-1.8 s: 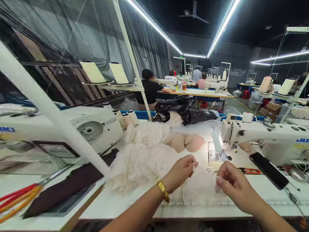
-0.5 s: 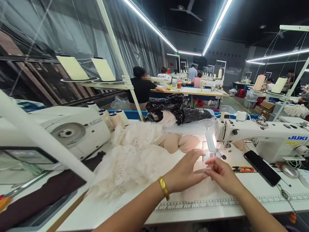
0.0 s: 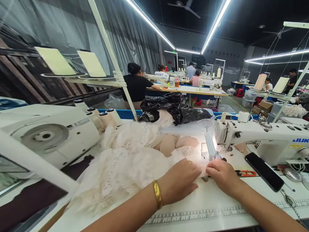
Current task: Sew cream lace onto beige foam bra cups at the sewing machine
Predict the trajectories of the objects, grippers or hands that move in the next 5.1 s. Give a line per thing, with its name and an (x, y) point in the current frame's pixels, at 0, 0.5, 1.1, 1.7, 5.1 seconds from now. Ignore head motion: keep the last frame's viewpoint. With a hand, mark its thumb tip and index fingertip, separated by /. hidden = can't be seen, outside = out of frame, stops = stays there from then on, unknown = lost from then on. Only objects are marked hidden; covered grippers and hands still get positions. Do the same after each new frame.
cream lace piece: (197, 162) (188, 159) (185, 157) (186, 158) (183, 158)
left hand: (198, 178)/(195, 181) (201, 170)/(201, 178) (205, 164)/(202, 170) (213, 165)/(213, 171) (211, 154)/(206, 158)
right hand: (210, 170)/(206, 177) (220, 173)/(211, 176) (219, 172)/(211, 176) (217, 158)/(214, 158) (216, 156)/(216, 159)

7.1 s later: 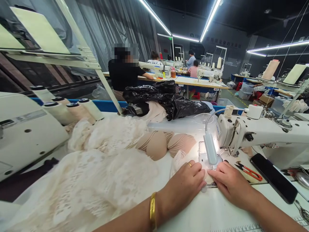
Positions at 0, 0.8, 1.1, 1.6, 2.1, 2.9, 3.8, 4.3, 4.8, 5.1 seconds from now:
cream lace piece: (183, 161) (194, 148) (195, 146) (195, 144) (197, 167) (196, 193) (195, 198) (202, 202) (202, 218) (200, 189)
beige foam bra cup: hidden hidden hidden hidden hidden hidden hidden hidden (206, 229) (208, 218)
orange thread snips: (250, 171) (250, 171) (250, 171) (228, 165) (225, 191) (213, 204) (219, 205) (256, 196) stops
left hand: (205, 179)/(201, 182) (211, 165)/(210, 168) (212, 164)/(210, 167) (212, 160)/(208, 164) (195, 179)/(203, 182) (192, 212)/(203, 210) (190, 215)/(201, 214) (194, 223)/(208, 223) (191, 208)/(193, 194) (191, 199)/(196, 194)
right hand: (217, 177)/(209, 178) (221, 171)/(215, 174) (222, 170)/(215, 172) (231, 168)/(225, 165) (225, 188)/(226, 192) (215, 199)/(214, 203) (214, 201)/(221, 209) (218, 205)/(214, 192) outside/(229, 214) outside/(230, 208)

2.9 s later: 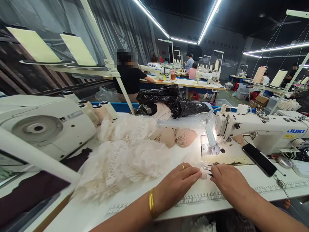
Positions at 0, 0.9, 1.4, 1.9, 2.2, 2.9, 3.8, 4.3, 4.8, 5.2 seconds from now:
cream lace piece: (199, 166) (198, 169) (204, 172) (204, 181) (201, 166) (194, 169) (196, 164) (215, 180) (217, 177) (217, 176)
beige foam bra cup: hidden hidden hidden (207, 187) (208, 184) (214, 185) (211, 174) (213, 163) (216, 161) (215, 160)
orange thread snips: (211, 175) (215, 174) (242, 168) (242, 168) (242, 168) (242, 168) (242, 168) hidden hidden hidden
left hand: (197, 177)/(204, 176) (195, 179)/(203, 179) (199, 182)/(208, 181) (196, 172)/(197, 167) (196, 172)/(199, 169) (206, 169)/(210, 167) (208, 159)/(216, 163) (198, 171)/(205, 175) (200, 170)/(208, 173) (198, 170)/(206, 172)
right hand: (213, 176)/(213, 177) (212, 174)/(217, 180) (215, 174)/(212, 168) (221, 194)/(222, 181) (222, 197)/(224, 179) (221, 185)/(226, 167) (218, 186)/(223, 161) (219, 156)/(214, 163) (221, 155)/(214, 158) (222, 155)/(215, 159)

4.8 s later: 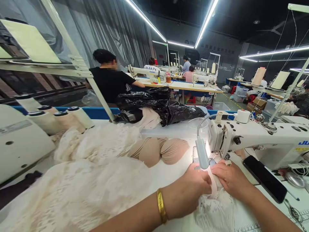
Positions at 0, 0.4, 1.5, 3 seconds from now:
cream lace piece: (215, 208) (215, 206) (212, 197) (210, 170)
beige foam bra cup: (212, 183) (211, 182) (210, 176) (203, 166)
right hand: (219, 173)/(210, 177) (220, 173)/(212, 179) (221, 177)/(219, 189) (219, 171)/(216, 176)

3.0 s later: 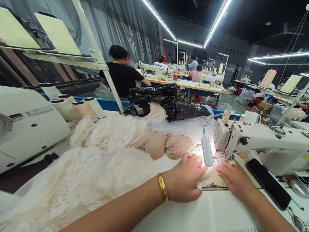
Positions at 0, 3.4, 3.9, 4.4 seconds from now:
right hand: (221, 171)/(218, 175) (226, 164)/(221, 161) (225, 164)/(222, 162) (227, 166)/(225, 164)

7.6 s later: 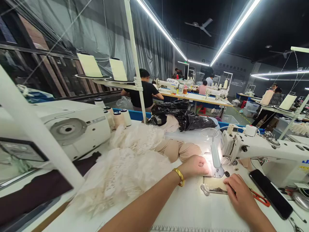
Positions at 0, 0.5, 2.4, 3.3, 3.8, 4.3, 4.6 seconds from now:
cream lace piece: (205, 161) (206, 166) hidden outside outside outside outside
beige foam bra cup: (207, 161) (207, 164) hidden outside outside hidden hidden
orange thread snips: (259, 198) (259, 198) (259, 198) outside outside outside outside
left hand: (208, 173)/(197, 165) (206, 173)/(198, 174) unknown
right hand: (228, 184)/(224, 187) (229, 187)/(224, 190) (240, 199)/(235, 199) outside/(219, 226) outside outside outside

